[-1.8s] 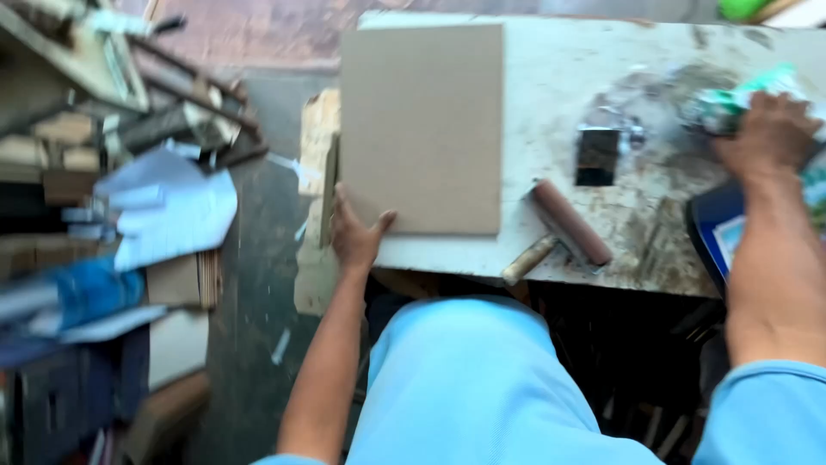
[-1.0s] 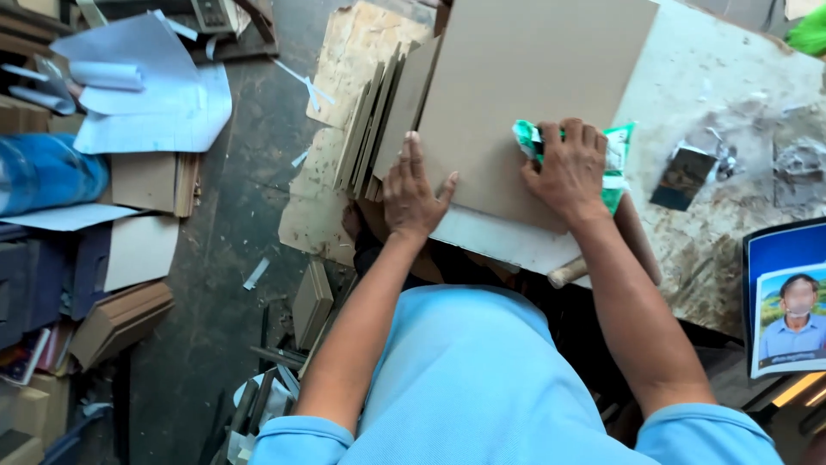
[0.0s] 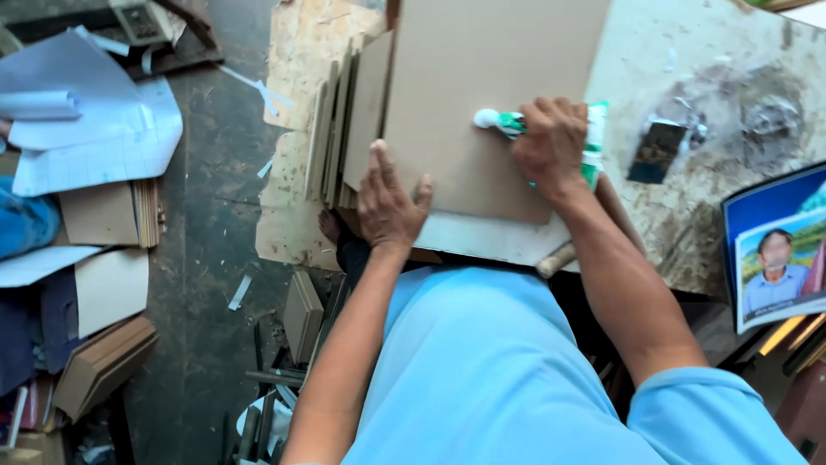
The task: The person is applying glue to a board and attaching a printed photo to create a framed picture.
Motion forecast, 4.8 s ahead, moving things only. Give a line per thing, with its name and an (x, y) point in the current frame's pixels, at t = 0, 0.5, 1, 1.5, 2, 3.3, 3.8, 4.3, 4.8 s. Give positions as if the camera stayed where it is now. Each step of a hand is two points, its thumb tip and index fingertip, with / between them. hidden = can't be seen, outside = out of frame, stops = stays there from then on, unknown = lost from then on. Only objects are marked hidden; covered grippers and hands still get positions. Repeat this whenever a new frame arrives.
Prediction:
brown MDF board: (490, 93) (488, 95) (483, 85) (482, 80) (506, 96) (506, 96) (506, 96) (463, 76) (474, 77)
green and white glue pouch: (558, 137) (576, 136) (811, 64) (806, 59) stops
small black scraper card: (657, 151) (657, 151) (657, 151) (657, 151) (648, 147) (668, 136) (734, 150) (457, 178) (553, 124)
left hand: (426, 177)/(379, 143) (426, 184)/(381, 149) (419, 183)/(373, 150) (420, 181)/(371, 149) (598, 172)/(597, 135) (621, 170)/(630, 127) (570, 179)/(583, 139) (427, 199)/(366, 157) (419, 184)/(350, 151)
right hand: (529, 130)/(523, 124) (566, 121)/(577, 105) outside (699, 135)/(732, 118) (640, 192)/(666, 149) (671, 139)/(661, 133) (748, 152)/(738, 135) (468, 198)/(449, 184) (573, 126)/(567, 120)

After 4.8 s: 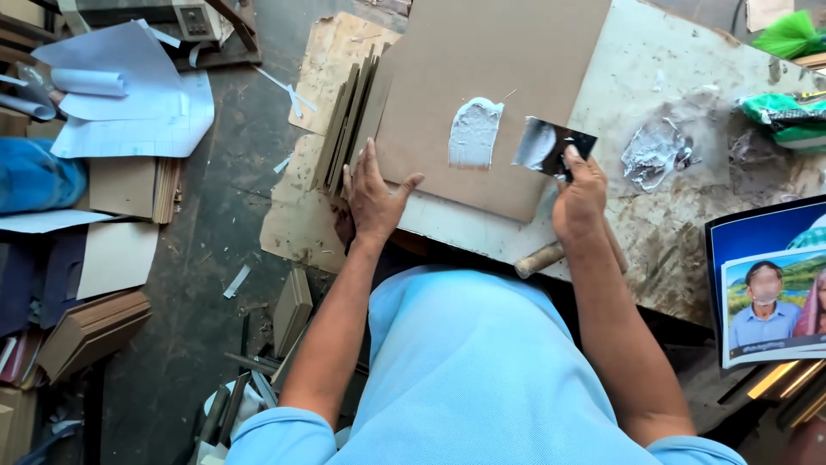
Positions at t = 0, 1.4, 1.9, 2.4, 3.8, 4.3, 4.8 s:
brown MDF board: (490, 90) (479, 99) (477, 91) (470, 85) (472, 87) (480, 96) (470, 93)
small black scraper card: (555, 149) (423, 155) (419, 162) (402, 157) (397, 208) (464, 111) (487, 22)
left hand: (425, 180)/(367, 140) (365, 164)/(413, 148) (360, 170)/(430, 146) (369, 177)/(428, 151) (369, 183)/(426, 164) (375, 179)/(431, 161) (360, 174)/(422, 151)
right hand: (572, 151)/(568, 145) (426, 170)/(413, 153) (431, 147)/(413, 139) (397, 132)/(382, 125) (419, 164)/(406, 159) (465, 136)/(451, 115) (476, 47)/(483, 53)

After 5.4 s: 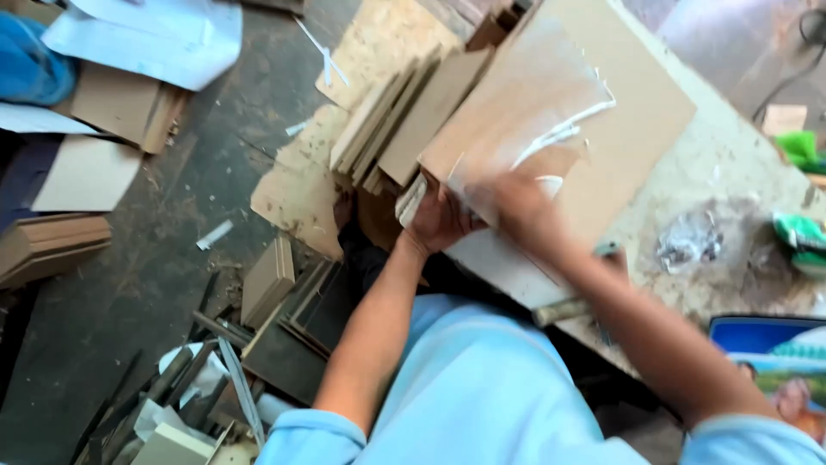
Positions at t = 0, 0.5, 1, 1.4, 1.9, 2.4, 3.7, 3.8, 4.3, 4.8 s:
brown MDF board: (561, 132) (556, 134) (553, 132) (551, 122) (546, 124) (544, 128) (553, 132) stops
small black scraper card: (480, 200) (469, 242) (496, 240) (516, 239) (609, 162) (540, 210) (499, 280) (538, 241) (614, 180) (672, 125)
left hand: (432, 175)/(483, 170) (428, 173)/(483, 169) (431, 170)/(484, 165) (437, 168)/(490, 168) (440, 174)/(487, 176) (442, 173)/(482, 172) (451, 187)/(485, 181) stops
right hand: (507, 193)/(493, 185) (508, 231)/(482, 218) (577, 201)/(572, 201) (555, 224)/(542, 216) (614, 168)/(612, 154) (561, 235)/(550, 214) (526, 271)/(510, 254) (566, 245)/(551, 225) (616, 198)/(609, 183) (708, 123)/(707, 127)

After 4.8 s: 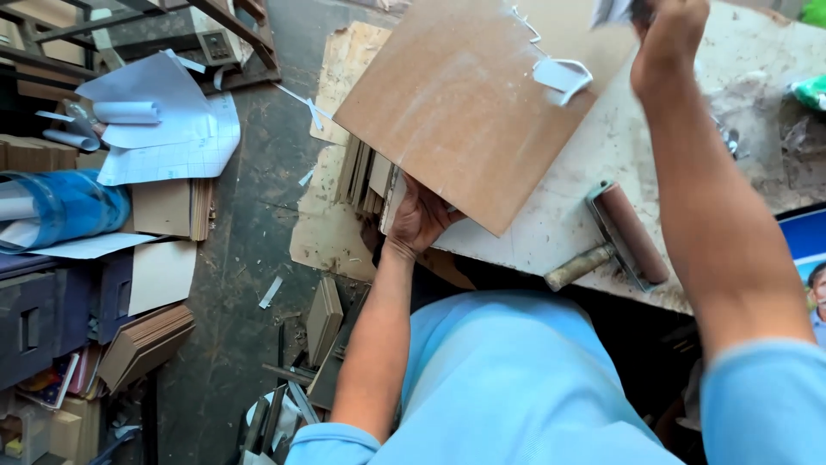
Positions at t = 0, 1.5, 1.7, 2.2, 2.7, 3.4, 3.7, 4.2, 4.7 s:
brown MDF board: (490, 78) (447, 105) (454, 95) (512, 102) (508, 108) (516, 109) (528, 104) (504, 100) (508, 97)
small black scraper card: (619, 12) (572, 120) (561, 139) (595, 172) (445, 83) (457, 77) (444, 176) (504, 81) (491, 143)
left hand: (406, 176)/(444, 156) (342, 220)/(379, 180) (350, 209)/(382, 176) (366, 178)/(421, 149) (387, 182)/(444, 162) (401, 183)/(464, 166) (412, 176)/(462, 173) (392, 173)/(450, 158) (398, 170)/(449, 157)
right hand: outside (586, 117)/(578, 107) (576, 136)/(572, 128) (611, 172)/(615, 159) (454, 84)/(442, 75) (459, 74)/(447, 65) (446, 188)/(416, 180) (514, 88)/(502, 76) (498, 145)/(493, 135)

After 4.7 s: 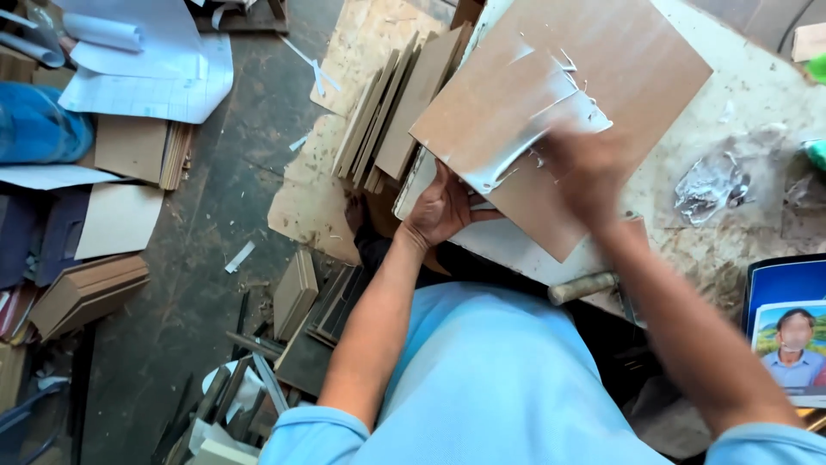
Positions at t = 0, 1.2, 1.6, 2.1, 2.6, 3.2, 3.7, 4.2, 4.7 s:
brown MDF board: (564, 103) (547, 88) (541, 103) (533, 126) (543, 123) (560, 95) (563, 89) (551, 97) (553, 91)
small black scraper card: (545, 146) (534, 220) (509, 252) (528, 277) (562, 228) (728, 40) (467, 113) (598, 7) (679, 28)
right hand: (550, 150)/(548, 139) (550, 217)/(536, 200) (533, 242)/(524, 231) (556, 266)/(537, 259) (546, 253)/(545, 229) (726, 44)/(721, 42) (477, 97)/(475, 76) (607, 32)/(618, 5) (683, 31)/(683, 27)

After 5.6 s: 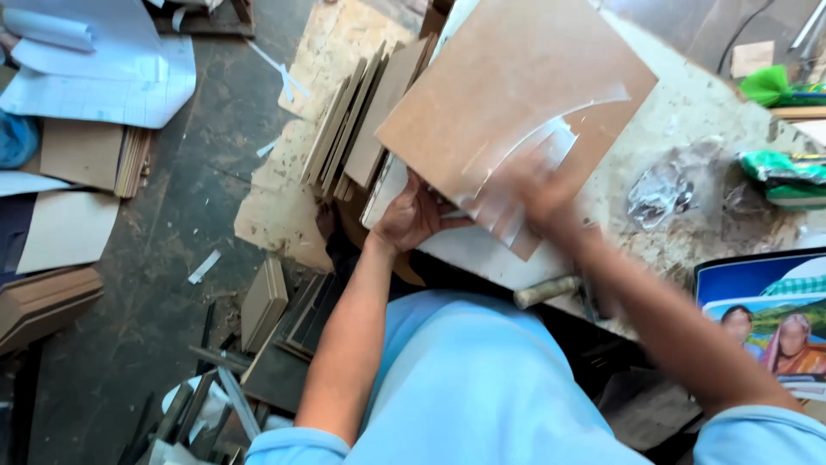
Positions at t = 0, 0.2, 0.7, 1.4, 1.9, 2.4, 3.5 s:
brown MDF board: (519, 114) (517, 123) (518, 121) (524, 114) (528, 107) (553, 129) (525, 119)
small black scraper card: (498, 200) (598, 95) (599, 103) (492, 223) (567, 190) (694, 144) (507, 249)
left hand: (410, 169)/(455, 164) (411, 169)/(459, 167) (416, 170)/(462, 169) (418, 170)/(461, 169) (410, 177)/(452, 156) (430, 188)/(472, 173) (415, 184)/(452, 179)
right hand: (523, 186)/(509, 171) (608, 97)/(609, 83) (592, 111)/(589, 98) (496, 223)/(491, 208) (566, 227)/(559, 199) (683, 155)/(682, 130) (511, 252)/(500, 234)

